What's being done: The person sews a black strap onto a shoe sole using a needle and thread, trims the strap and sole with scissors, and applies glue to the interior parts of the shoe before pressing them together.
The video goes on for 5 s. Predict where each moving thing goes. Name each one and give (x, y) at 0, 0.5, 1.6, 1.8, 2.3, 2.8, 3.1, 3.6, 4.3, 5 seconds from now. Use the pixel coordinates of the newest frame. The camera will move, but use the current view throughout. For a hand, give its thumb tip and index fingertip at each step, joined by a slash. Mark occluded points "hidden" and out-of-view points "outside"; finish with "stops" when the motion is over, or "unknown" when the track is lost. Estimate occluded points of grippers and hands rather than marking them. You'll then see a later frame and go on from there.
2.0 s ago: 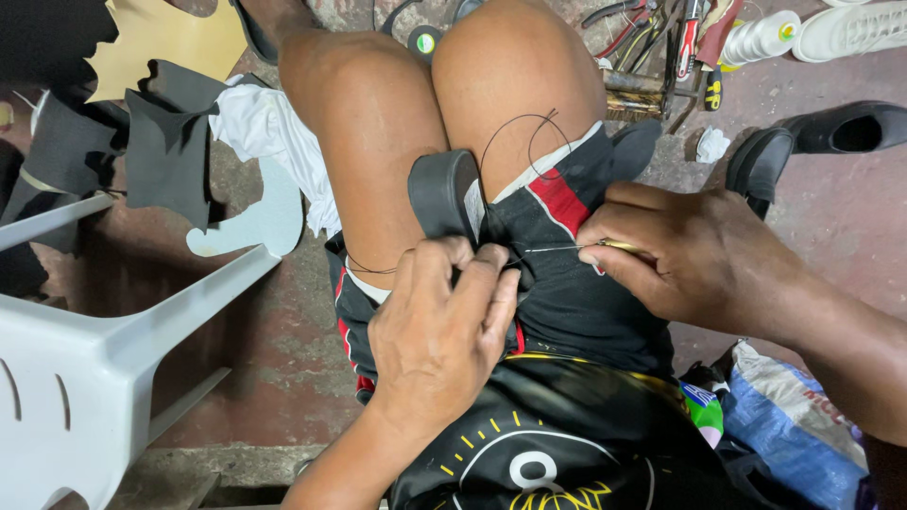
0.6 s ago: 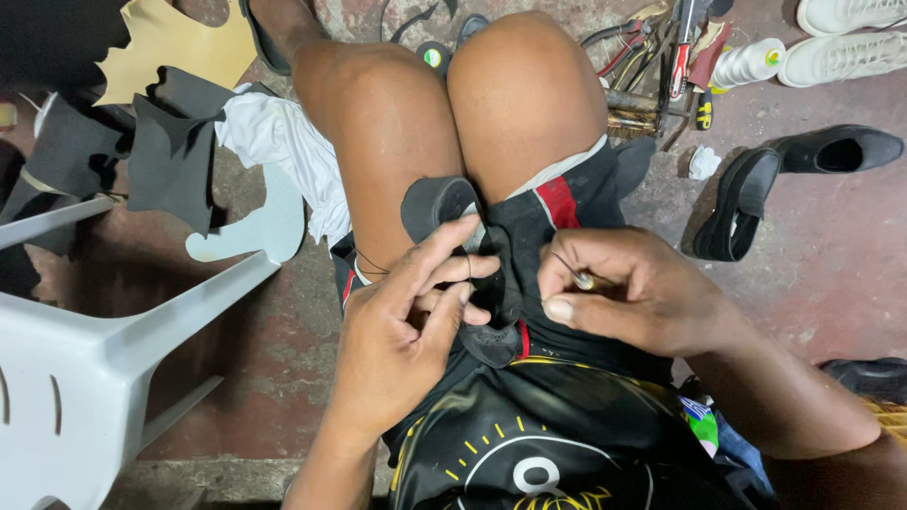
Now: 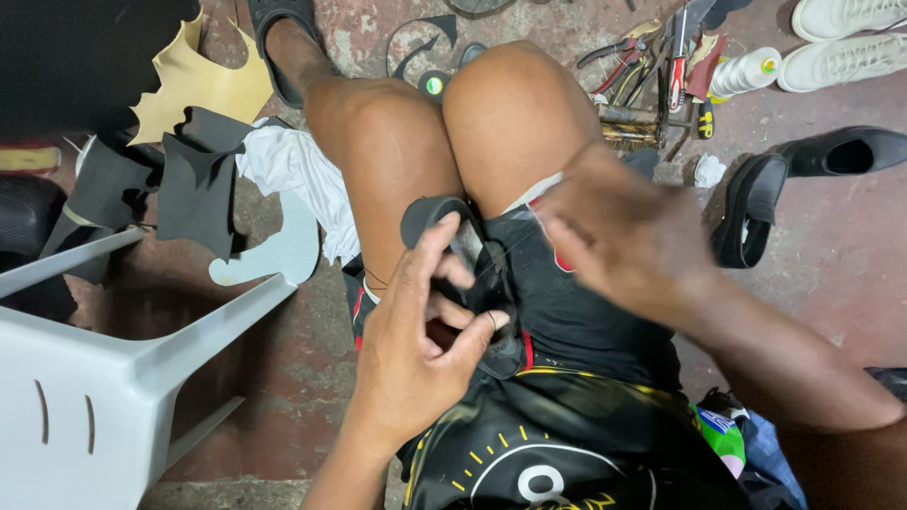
black wedge sandal: (479, 280) (483, 270) (480, 268) (479, 261) (464, 271) (462, 275) (465, 273) (468, 271) (475, 277) (477, 279)
stitching awl needle: (620, 313) (686, 354) hidden hidden (533, 283) (542, 270) (535, 277) (559, 284) (520, 250) (509, 269)
black thread length: (490, 320) (408, 288) (510, 304) (503, 299) (418, 257) (424, 274) (399, 288) (365, 263) (497, 265) (437, 290)
left hand: (494, 323)/(445, 219) (493, 306)/(467, 234) (517, 305)/(464, 189) (503, 303)/(464, 205) (459, 293)/(414, 245) (434, 290)/(384, 324) (348, 285)/(326, 330) (453, 289)/(409, 241) (463, 297)/(412, 302) (462, 299)/(412, 305)
right hand: (541, 226)/(551, 215) (653, 373)/(670, 371) (583, 278)/(575, 245) (537, 294)/(524, 255) (484, 325)/(501, 243) (495, 305)/(502, 238) (494, 301)/(500, 249) (537, 326)/(537, 212) (534, 308)/(517, 242) (526, 266)/(524, 255)

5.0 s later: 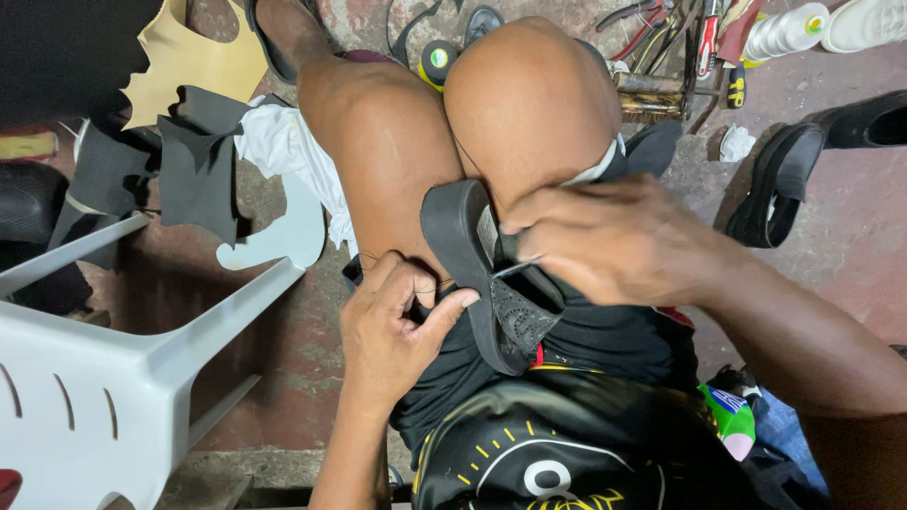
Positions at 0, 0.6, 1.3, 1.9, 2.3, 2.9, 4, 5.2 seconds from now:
black wedge sandal: (486, 278) (506, 285) (506, 285) (506, 285) (506, 285) (448, 342) (467, 275) (436, 229)
stitching awl needle: (522, 265) (674, 215) (676, 199) (624, 245) (636, 219) hidden hidden hidden
black thread length: (445, 288) (440, 274) (449, 274) (434, 296) (553, 297) (705, 280) hidden hidden
left hand: (472, 295)/(420, 303) (421, 277)/(399, 305) (471, 291)/(430, 277) (464, 303)/(400, 307) (438, 298)/(396, 321) (383, 298)/(360, 257) (401, 240)/(395, 228) (382, 218)/(365, 226)
right hand: (541, 261)/(537, 251) (643, 228)/(652, 216) (682, 195)/(671, 218) (594, 254)/(604, 275) (613, 227)/(616, 251) (862, 240)/(815, 258) (613, 147)/(606, 138) (653, 129)/(671, 127)

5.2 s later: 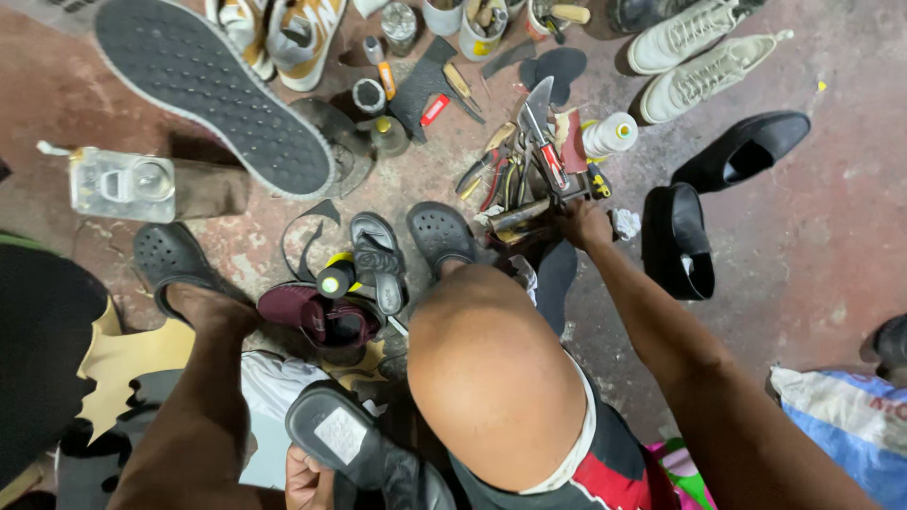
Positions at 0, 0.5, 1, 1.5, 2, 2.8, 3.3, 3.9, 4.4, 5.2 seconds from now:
black wedge sandal: (368, 453) (371, 471) outside outside outside outside outside (400, 479) outside outside
large metal scissors: (557, 195) (571, 217) (651, 467) outside outside (654, 355) (526, 422) (599, 403) (598, 341) (586, 490)
left hand: (322, 451)/(308, 469) (306, 480)/outside outside outside outside outside/(316, 467) outside outside outside outside
right hand: (551, 217)/(566, 207) (582, 238)/(583, 244) outside outside outside (644, 507)/(587, 399) outside/(484, 429) (543, 481)/(531, 426) (590, 459)/(577, 415) outside

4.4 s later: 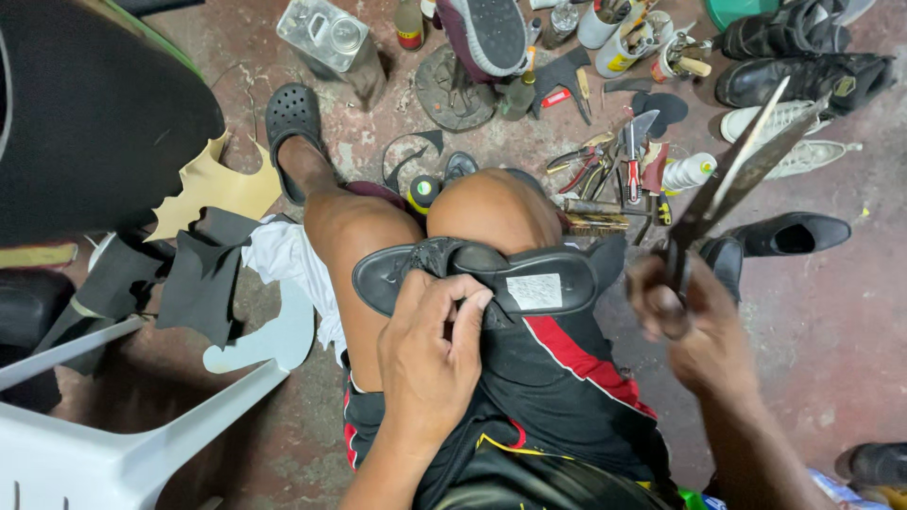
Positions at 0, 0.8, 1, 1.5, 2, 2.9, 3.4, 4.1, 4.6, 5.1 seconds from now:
black wedge sandal: (475, 276) (459, 284) (459, 285) (463, 284) (457, 283) (493, 271) (501, 341) (545, 342) (507, 311) (483, 310)
large metal scissors: (694, 220) (623, 357) (613, 346) (607, 336) (617, 337) (626, 226) hidden hidden hidden hidden
left hand: (482, 298)/(476, 292) (482, 316)/(478, 313) (483, 319)/(481, 314) (484, 321)/(483, 318) (483, 324)/(480, 318) (390, 277)/(368, 232) (401, 325)/(379, 305) (460, 305)/(443, 281) (445, 282)/(424, 271) (449, 287)/(446, 286)
right hand: (654, 304)/(641, 293) (708, 406)/(701, 399) (705, 392)/(693, 386) (706, 348)/(689, 377) (705, 353)/(710, 372) (631, 253)/(634, 268) (589, 284)/(591, 282) (602, 339)/(579, 259) (530, 273)/(483, 237) (495, 275)/(471, 232)

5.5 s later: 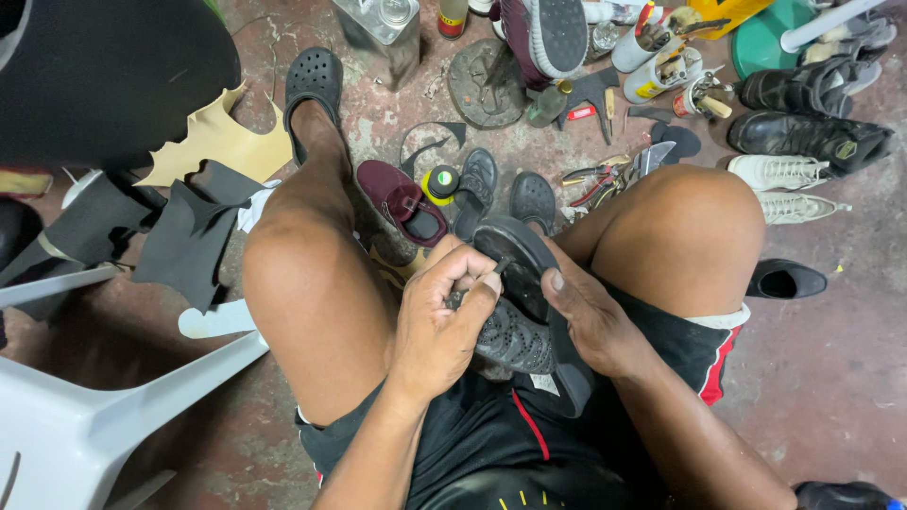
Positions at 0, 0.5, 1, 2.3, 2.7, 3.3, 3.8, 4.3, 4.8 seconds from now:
black wedge sandal: (527, 317) (532, 319) (534, 326) (538, 324) (536, 322) (541, 335) (538, 334) (533, 345) (521, 385)
left hand: (491, 285)/(490, 287) (498, 288)/(494, 293) (501, 293)/(494, 296) (495, 287)/(496, 292) (499, 281)/(500, 289) (482, 262)/(489, 233) (504, 289)/(504, 264) (496, 282)/(504, 277) (504, 300)/(493, 319)
right hand: (551, 277)/(525, 231) (556, 277)/(517, 235) (561, 285)/(523, 237) (566, 269)/(515, 239) (569, 265)/(525, 234) (570, 267)/(501, 268) (545, 290)/(529, 272) (546, 297)/(526, 286) (541, 304)/(544, 316)

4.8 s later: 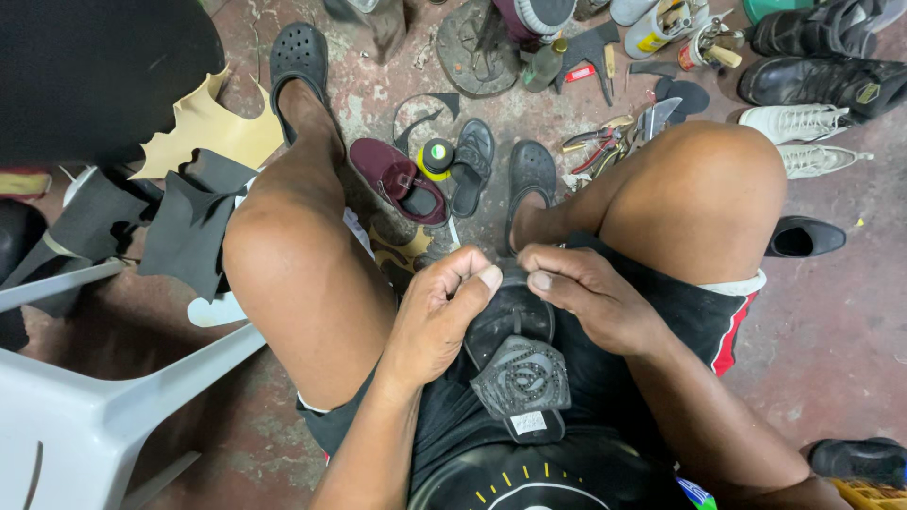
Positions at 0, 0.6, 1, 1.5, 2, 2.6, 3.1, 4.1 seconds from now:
black wedge sandal: (516, 361) (516, 366) (520, 371) (534, 415) (547, 407) (535, 344) (466, 192) (486, 152)
left hand: (493, 276)/(484, 296) (493, 276)/(482, 302) (498, 279)/(472, 308) (515, 348)/(502, 354) (524, 379)/(521, 337) (513, 242)/(513, 235) (372, 91)/(398, 76) (467, 154)/(402, 65)
right hand: (533, 278)/(537, 290) (543, 284)/(522, 272) (551, 288)/(530, 279) (556, 356)/(561, 352) (568, 349)/(570, 342) (550, 247)/(559, 247) (529, 212)/(484, 201) (541, 199)/(526, 181)

